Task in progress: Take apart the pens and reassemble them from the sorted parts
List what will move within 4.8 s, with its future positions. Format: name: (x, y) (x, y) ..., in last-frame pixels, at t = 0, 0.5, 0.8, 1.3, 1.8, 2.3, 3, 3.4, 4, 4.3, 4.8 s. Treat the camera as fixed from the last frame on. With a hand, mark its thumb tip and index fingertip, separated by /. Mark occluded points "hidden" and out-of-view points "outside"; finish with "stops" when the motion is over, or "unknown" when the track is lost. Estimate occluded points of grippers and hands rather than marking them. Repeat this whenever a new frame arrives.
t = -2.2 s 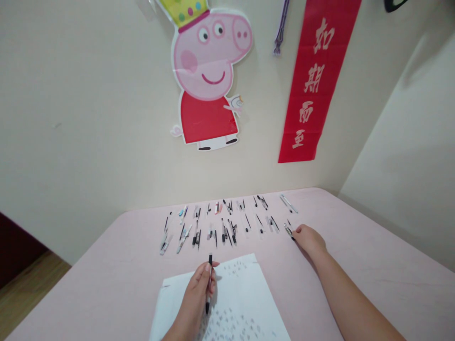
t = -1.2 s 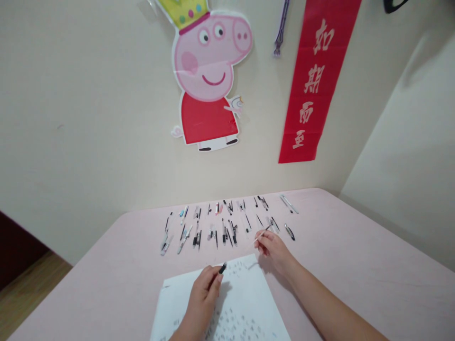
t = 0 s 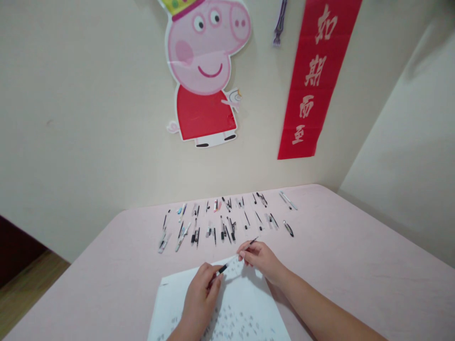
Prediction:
clear pen barrel with black grip: (215, 276) (218, 276) (215, 273) (213, 269) (217, 256) (218, 253) (216, 258) (218, 258) (220, 259) stops
thin ink refill: (247, 248) (242, 254) (230, 256) hidden hidden hidden hidden hidden hidden hidden hidden
small clear pen tip: hidden hidden hidden hidden hidden (281, 224) (263, 222) (237, 241) (234, 246) (235, 247) (235, 249)
left hand: (222, 275)/(226, 269) (223, 276)/(228, 267) (220, 272)/(225, 266) (219, 268)/(221, 264) (223, 254)/(222, 251) (223, 252)/(224, 249) (220, 258)/(223, 252) (221, 258)/(226, 253) (223, 260)/(228, 253) stops
right hand: (238, 253)/(238, 256) (233, 266)/(234, 273) (237, 257)/(233, 254) (280, 224)/(275, 217) (284, 226)/(280, 221) (284, 226)/(280, 226) (265, 225)/(261, 223) (237, 242)/(238, 240) (234, 246)/(235, 242) (233, 248)/(234, 244) (233, 250)/(233, 246)

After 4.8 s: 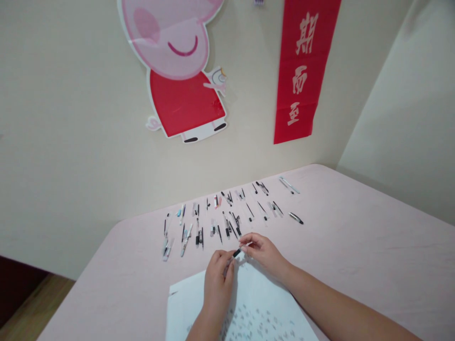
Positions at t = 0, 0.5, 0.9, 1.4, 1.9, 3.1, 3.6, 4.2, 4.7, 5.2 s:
clear pen barrel with black grip: (231, 260) (231, 260) (231, 260) (233, 260) (233, 261) (234, 261) (234, 261) (229, 258) (236, 257) (241, 264)
left hand: (232, 261)/(238, 252) (231, 262)/(237, 254) (231, 262)/(236, 255) (232, 263)/(238, 257) (233, 263)/(238, 258) (233, 264)/(239, 259) (233, 264)/(239, 258) (229, 260)/(228, 248) (235, 262)/(230, 249) (219, 256)/(220, 249)
right hand: (240, 249)/(240, 244) (242, 250)/(238, 242) (242, 250)/(238, 240) (243, 250)/(234, 236) (244, 248)/(237, 236) (245, 251)/(236, 236) (243, 252)/(236, 235) (246, 249)/(237, 237) (243, 262)/(228, 255) (246, 254)/(237, 247)

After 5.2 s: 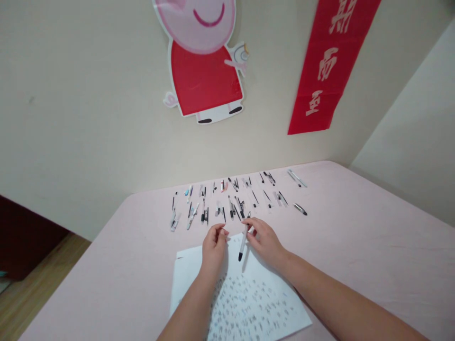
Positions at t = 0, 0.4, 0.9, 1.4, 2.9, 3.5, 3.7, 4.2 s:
clear pen barrel with black grip: (244, 240) (249, 218) (245, 229) (245, 234) (248, 230) (261, 226) (263, 234) (265, 233)
left hand: (223, 231)/(224, 226) (220, 230)/(222, 225) (219, 231)/(222, 226) (223, 246)/(231, 232) (225, 245)/(234, 235) (236, 249)/(239, 238) (236, 249)/(243, 241) (234, 251)/(248, 250)
right hand: (248, 232)/(241, 225) (237, 219)/(231, 227) (234, 243)/(232, 241) (238, 244)/(233, 244) (242, 243)/(237, 243) (245, 235)/(244, 237) (250, 243)/(248, 244) (255, 243)/(253, 245)

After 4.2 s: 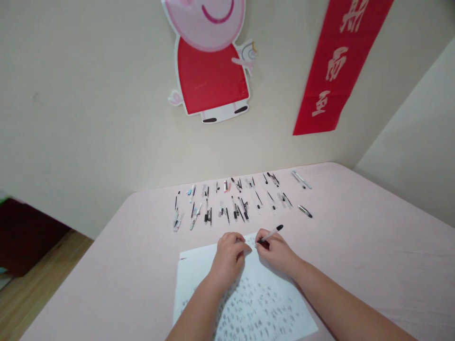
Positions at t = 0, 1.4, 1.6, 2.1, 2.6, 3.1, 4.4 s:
clear pen barrel with black grip: (270, 235) (268, 237) (268, 237) (273, 231) (285, 238) (309, 210) (256, 238)
black and clear pen cap: (305, 211) (305, 211) (305, 211) (305, 211) (305, 211) (305, 206) (244, 225)
left hand: (238, 253)/(253, 252) (238, 253)/(253, 253) (239, 253)/(253, 253) (239, 254)/(253, 252) (240, 254)/(254, 251) (241, 244)/(247, 241) (238, 237)/(240, 229)
right hand: (260, 246)/(258, 247) (260, 248)/(257, 250) (262, 248)/(258, 250) (260, 241)/(258, 242) (268, 221)/(262, 218) (303, 206)/(307, 198) (245, 227)/(242, 217)

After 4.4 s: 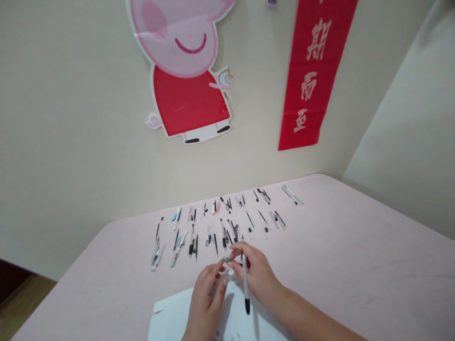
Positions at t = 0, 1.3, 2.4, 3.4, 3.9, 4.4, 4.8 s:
clear pen barrel with black grip: (245, 278) (254, 275) (239, 268) (235, 270) (235, 270) (234, 269) (228, 266)
black and clear pen cap: (231, 260) (221, 276) (222, 280) (219, 283) (218, 283) (220, 282) (210, 278)
left hand: (225, 278)/(227, 265) (219, 279)/(224, 270) (226, 281)/(231, 275) (224, 280)/(230, 274) (223, 280)/(229, 275) (225, 279)/(230, 274) (217, 274)/(215, 269)
right hand: (232, 263)/(229, 251) (230, 272)/(230, 268) (254, 244)/(244, 241) (250, 243)/(241, 251) (250, 245)/(241, 253) (249, 241)/(242, 250) (243, 246)/(240, 251)

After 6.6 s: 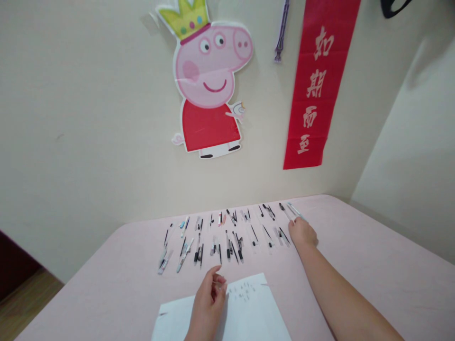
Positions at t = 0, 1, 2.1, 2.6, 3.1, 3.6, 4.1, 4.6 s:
translucent pen barrel: (278, 236) (277, 234) (259, 240) (244, 273) (238, 270) (238, 272) (236, 269) (230, 266)
left hand: (226, 283)/(221, 269) (222, 281)/(223, 289) (235, 281)/(248, 271) (238, 278)/(246, 272) (236, 276)/(240, 274) (237, 276)/(240, 275) (235, 275)/(238, 273) (230, 270)/(234, 267)
right hand: (292, 222)/(294, 225) (280, 237)/(281, 238) (265, 243)/(266, 248) (246, 277)/(247, 280) (278, 232)/(274, 228) (281, 234)/(276, 232) (277, 232)/(272, 230) (248, 259)/(240, 254)

